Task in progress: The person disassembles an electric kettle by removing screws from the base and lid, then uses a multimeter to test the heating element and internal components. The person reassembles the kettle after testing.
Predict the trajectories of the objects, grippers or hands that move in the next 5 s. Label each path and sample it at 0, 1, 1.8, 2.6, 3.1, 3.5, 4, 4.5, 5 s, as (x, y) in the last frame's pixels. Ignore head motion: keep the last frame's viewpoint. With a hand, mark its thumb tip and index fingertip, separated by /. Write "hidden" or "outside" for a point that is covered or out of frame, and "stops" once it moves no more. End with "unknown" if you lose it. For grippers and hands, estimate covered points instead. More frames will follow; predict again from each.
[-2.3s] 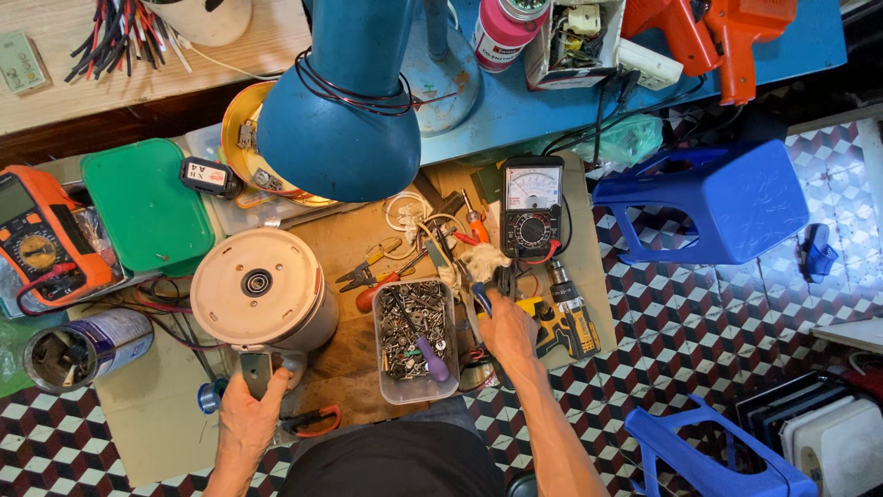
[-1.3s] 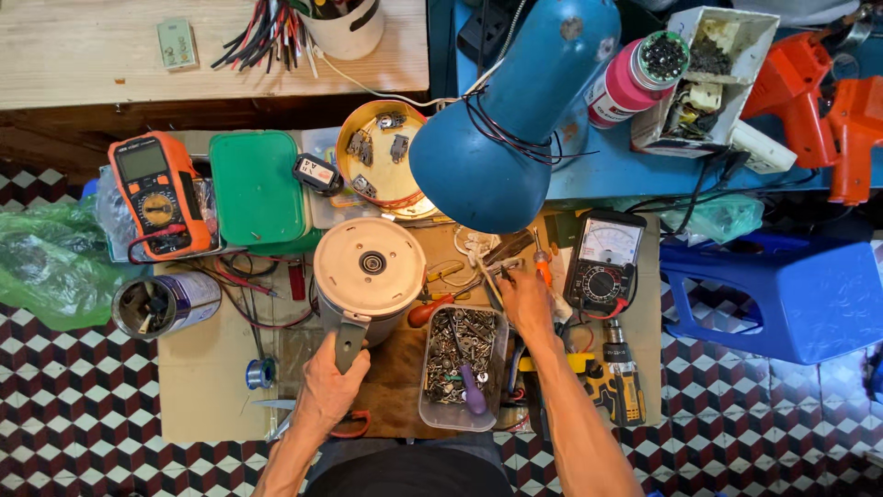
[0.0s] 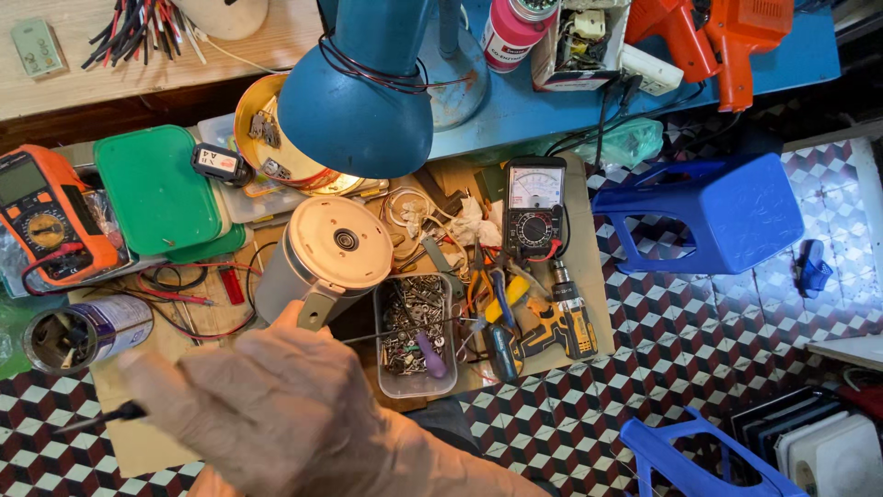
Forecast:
beige electric kettle: (320, 262) (314, 238) (313, 234) (315, 238) (313, 239) (313, 236) (312, 237) (311, 240) (307, 241)
black corded soldering iron: (127, 411) (442, 267) (414, 266) (421, 256) (418, 258) (403, 265) (422, 253) (425, 237) (416, 230)
left hand: (329, 333)/(316, 321) (340, 270)/(325, 275) (340, 269)/(327, 270) (342, 270)/(325, 274) (342, 268)/(327, 270) (343, 264)/(329, 266) (342, 262)/(330, 270) (348, 265)/(335, 270) (352, 270)/(337, 271)
right hand: (178, 437)/(148, 354) (403, 250)/(402, 233) (369, 248)/(375, 240) (370, 243)/(376, 239) (369, 242)/(375, 238) (361, 246)/(364, 237) (370, 236)/(378, 232) stops

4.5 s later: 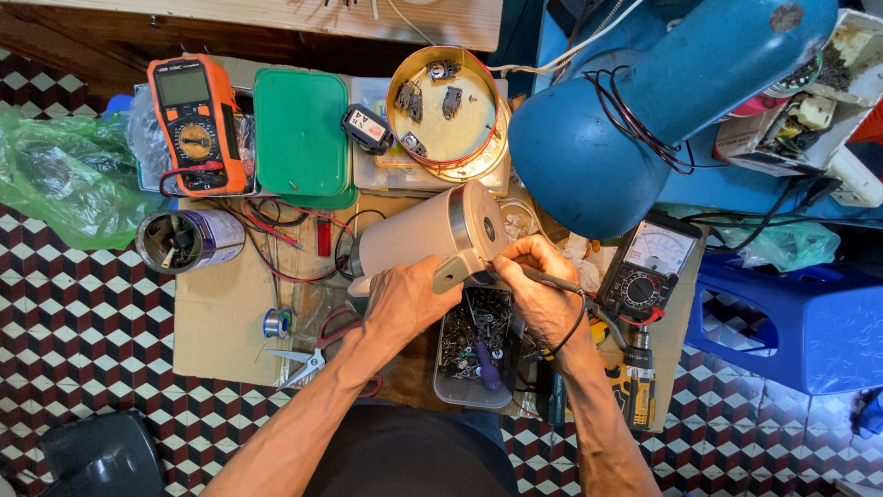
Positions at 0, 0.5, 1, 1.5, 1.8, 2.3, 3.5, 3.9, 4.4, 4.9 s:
black corded soldering iron: (541, 277) (533, 267) (543, 278) (553, 293) (548, 281) (553, 295) (544, 310) stops
right hand: (501, 259)/(504, 261) (499, 260)/(504, 261) (507, 261)/(509, 264) (517, 269)/(513, 267) (509, 262)/(508, 264) (513, 270)/(509, 269) (508, 281)/(507, 274) stops

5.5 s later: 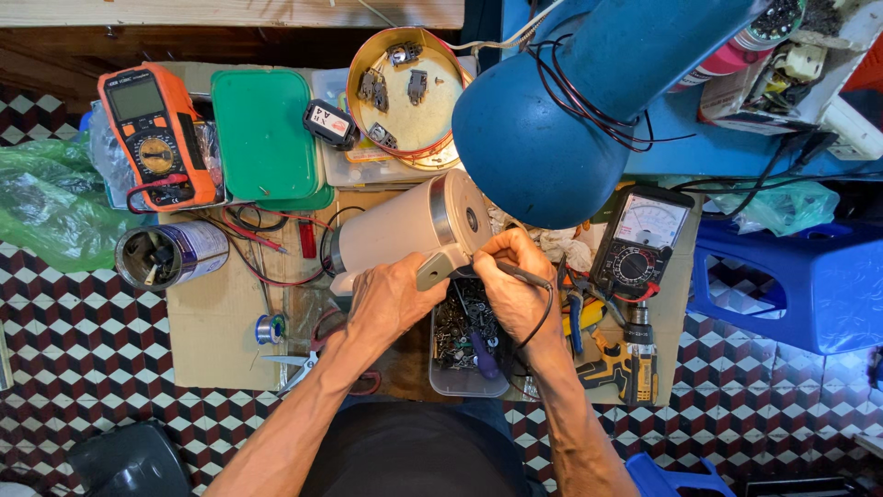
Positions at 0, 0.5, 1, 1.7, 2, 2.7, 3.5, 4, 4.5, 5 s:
beige electric kettle: (413, 232) (411, 231) (412, 231) (412, 231) (412, 231) (402, 234) (316, 336) (395, 341) (369, 389) (388, 359)
round grey kettle lid: hidden hidden hidden hidden hidden hidden (251, 358) (393, 336) (371, 372) (394, 345)
black corded soldering iron: (517, 272) (529, 272) (536, 283) (521, 294) (518, 297) (535, 304) (539, 295) stops
clear plastic tub of screws: (468, 337) (468, 337) (468, 337) (468, 337) (468, 337) (468, 337) (485, 326) (475, 321) (449, 340) (449, 340)
left hand: (443, 276)/(425, 275) (444, 276)/(426, 272) (444, 278)/(426, 273) (444, 277)/(426, 272) (444, 278)/(427, 271) (401, 306)/(404, 267) (413, 375)/(400, 365) (469, 411)/(471, 396) (332, 407)/(291, 367) (327, 420)/(328, 378)
right hand: (482, 255)/(486, 257) (489, 254)/(489, 252) (499, 254)/(495, 252) (481, 261)/(485, 259) (480, 263)/(482, 260) (544, 318)/(555, 283) (440, 359)/(457, 344) (479, 362)/(483, 345) (430, 431)/(434, 380) (438, 413)/(447, 392)

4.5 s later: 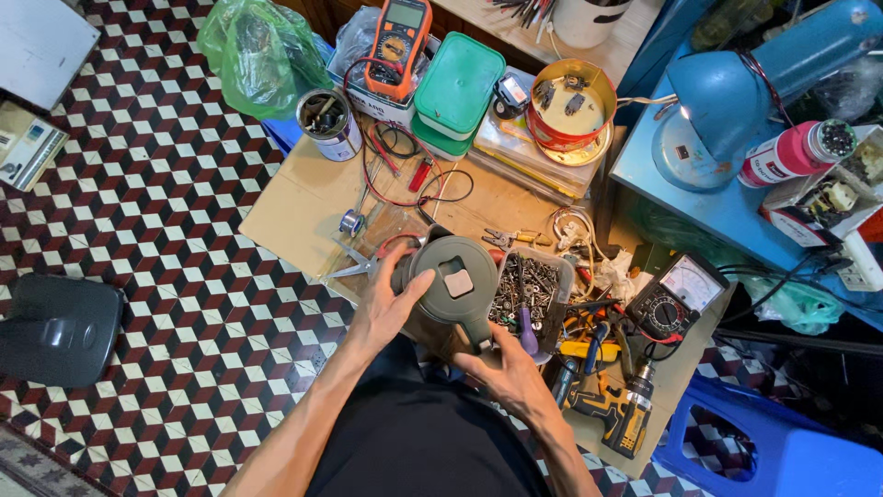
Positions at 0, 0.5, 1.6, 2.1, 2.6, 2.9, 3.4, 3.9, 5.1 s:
beige electric kettle: (444, 290) (452, 292) (470, 317) (461, 333) (453, 285) (458, 293) (452, 297) (451, 303) (435, 291)
round grey kettle lid: (454, 277) (464, 283) (505, 327) (493, 357) (467, 285) (472, 292) (464, 306) (464, 311) (442, 291)
red-handled scissors: (375, 264) (375, 264) (347, 246) (343, 243) (343, 243) (343, 243) (343, 243) (353, 251) (342, 259)
small silvery-white scrap: hidden hidden hidden (401, 266) (311, 244) (323, 225) hidden hidden (389, 237)
left hand: (430, 272)/(403, 239) (390, 303)/(395, 283) (360, 266)/(368, 293) (401, 253)/(408, 259) (312, 229)/(313, 225) (321, 218)/(324, 215) (411, 194)/(416, 189) (405, 216)/(410, 208) (417, 338)/(432, 278)
right hand: (467, 355)/(481, 325) (470, 355)/(482, 344) (499, 384)/(509, 356) (493, 393)/(501, 369) (467, 348)/(480, 330) (466, 347)/(481, 332) (469, 352)/(484, 343) (471, 356)/(488, 347) (419, 345)/(429, 349)

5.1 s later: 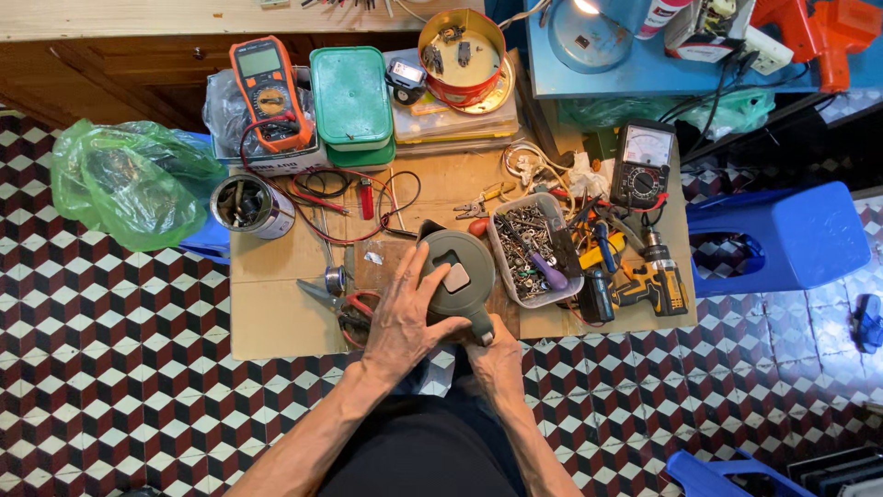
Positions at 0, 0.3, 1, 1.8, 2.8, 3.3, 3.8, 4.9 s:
beige electric kettle: (448, 276) (452, 268) (452, 270) (445, 253) (457, 261) stops
round grey kettle lid: (454, 272) (455, 268) (455, 266) (441, 258) (461, 262) (504, 347) (457, 268) (437, 209)
left hand: (464, 325)/(444, 266) (461, 318)/(446, 267) (464, 253)/(421, 204) (482, 298)/(432, 238) (477, 302)/(456, 258) (501, 388)/(504, 375) (448, 238)/(443, 198) (414, 242)/(398, 224)
right hand: (463, 331)/(473, 329) (463, 327)/(471, 323) (468, 335)/(477, 315) (452, 313)/(465, 296) (476, 330)/(480, 316) (469, 341)/(464, 320) (471, 334)/(480, 320) (455, 293)/(460, 283)

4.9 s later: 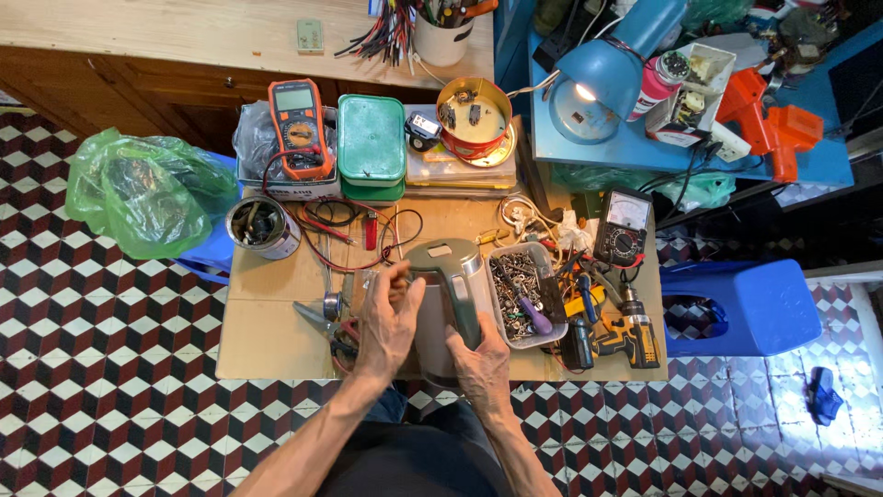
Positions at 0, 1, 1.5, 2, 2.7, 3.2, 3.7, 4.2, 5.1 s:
beige electric kettle: (448, 306) (442, 267) (460, 228) (446, 225) stops
black analog multimeter: (624, 228) (624, 228) (624, 228) (624, 228) (624, 228) (624, 228) (628, 228) (676, 240) (604, 161)
left hand: (420, 283)/(405, 264) (389, 274)/(403, 282) (437, 223)/(418, 207) (431, 231)/(406, 196) (396, 250)/(387, 237) (440, 306)/(453, 317) (534, 303)/(528, 307) (699, 290)/(665, 252) (661, 219)/(652, 205)
right hand: (451, 333)/(456, 325) (487, 198)/(480, 218) (492, 183)/(474, 199) (564, 299)/(551, 302) (599, 339)/(600, 333) (651, 249)/(640, 258) (635, 229)/(624, 236) (685, 271)/(674, 254) (640, 284)/(622, 244)

